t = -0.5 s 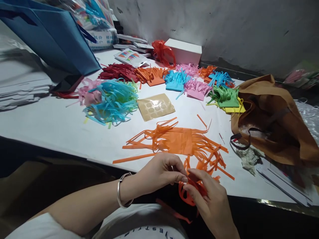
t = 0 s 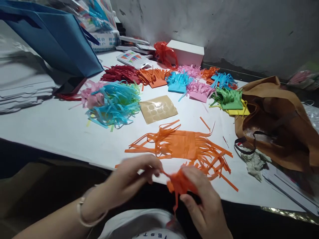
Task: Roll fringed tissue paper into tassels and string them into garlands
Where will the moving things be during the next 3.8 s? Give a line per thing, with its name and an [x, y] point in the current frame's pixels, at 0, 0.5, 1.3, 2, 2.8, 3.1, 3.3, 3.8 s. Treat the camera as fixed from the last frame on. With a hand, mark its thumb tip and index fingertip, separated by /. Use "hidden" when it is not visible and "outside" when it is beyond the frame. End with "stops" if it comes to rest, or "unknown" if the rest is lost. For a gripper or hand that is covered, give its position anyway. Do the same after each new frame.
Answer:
orange tissue paper tassel: [179, 184] [115, 95] stops
orange fringed tissue paper sheet: [181, 144] [180, 146] [187, 160] [185, 168] [187, 164] [184, 161] [183, 161] [180, 166]
left hand: [154, 167]/[159, 170] [146, 131]/[147, 117] unknown
right hand: [187, 190]/[186, 173] [192, 159]/[185, 153] [188, 181]/[183, 165] [195, 188]/[189, 178] [199, 159]/[200, 156] [186, 172]/[181, 166] [188, 171]/[182, 167] [193, 167]/[193, 173]

